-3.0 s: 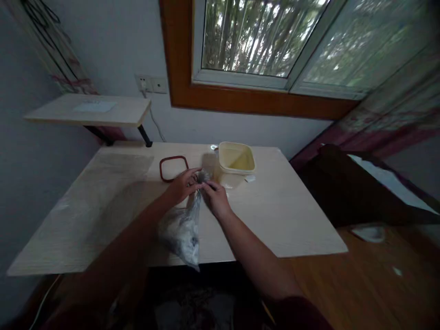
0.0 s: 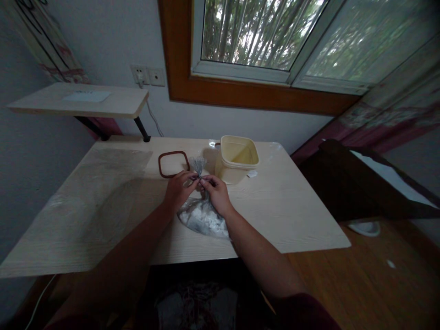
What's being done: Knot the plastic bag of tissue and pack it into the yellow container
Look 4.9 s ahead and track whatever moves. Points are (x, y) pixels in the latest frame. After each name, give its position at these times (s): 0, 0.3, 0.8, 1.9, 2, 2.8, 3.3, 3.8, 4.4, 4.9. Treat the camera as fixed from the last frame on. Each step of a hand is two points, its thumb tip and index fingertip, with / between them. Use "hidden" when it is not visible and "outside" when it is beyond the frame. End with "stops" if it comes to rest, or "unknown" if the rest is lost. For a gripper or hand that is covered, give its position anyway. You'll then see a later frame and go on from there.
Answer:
clear plastic bag of tissues: (202, 214) (201, 214) (202, 217) (200, 219) (201, 217) (202, 219) (201, 225) (200, 224) (200, 222) (198, 226)

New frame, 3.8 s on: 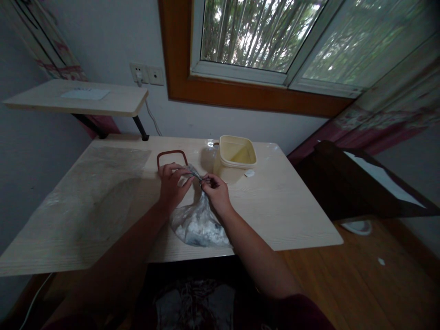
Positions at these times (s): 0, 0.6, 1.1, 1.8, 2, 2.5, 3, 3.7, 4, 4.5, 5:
left hand: (192, 178)/(189, 173) (198, 182)/(198, 179) stops

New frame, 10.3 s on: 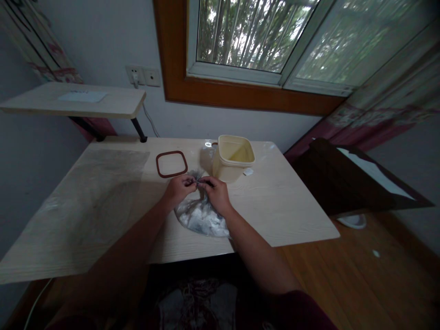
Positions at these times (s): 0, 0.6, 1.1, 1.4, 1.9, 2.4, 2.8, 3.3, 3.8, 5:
clear plastic bag of tissues: (201, 214) (199, 217) (197, 221) (196, 223) (196, 223) (197, 220) (197, 221) (195, 224) (195, 222) (194, 229)
right hand: (201, 183)/(198, 182) (199, 188)/(194, 186) (197, 191)/(195, 189) (195, 190)/(194, 185) (201, 186)/(199, 182) (200, 185)/(199, 182) (198, 187)/(197, 184) (199, 187)/(196, 183) (200, 185)/(199, 182) (199, 190)/(197, 187)

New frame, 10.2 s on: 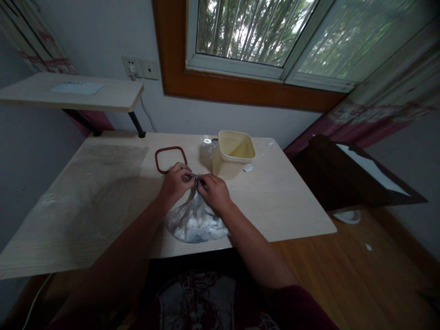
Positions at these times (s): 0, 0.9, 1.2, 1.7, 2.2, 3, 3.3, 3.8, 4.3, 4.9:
clear plastic bag of tissues: (195, 220) (196, 214) (196, 216) (195, 217) (197, 213) (197, 213) (195, 214) (196, 211) (194, 206) (192, 202)
left hand: (194, 178)/(194, 178) (193, 179)/(194, 179) (193, 179)/(194, 179) (190, 175)/(191, 175) (193, 177)/(194, 177) (193, 177)/(193, 177) (190, 173)/(188, 173) (196, 178)/(195, 173) (189, 170)/(189, 168) (176, 160)/(175, 156)
right hand: (199, 183)/(196, 181) (198, 182)/(195, 181) (197, 183)/(195, 183) (200, 183)/(198, 182) (198, 182)/(195, 180) (200, 179)/(198, 179) (208, 176)/(206, 177) (210, 173)/(210, 172) (193, 187)/(205, 172) (197, 186)/(206, 191)

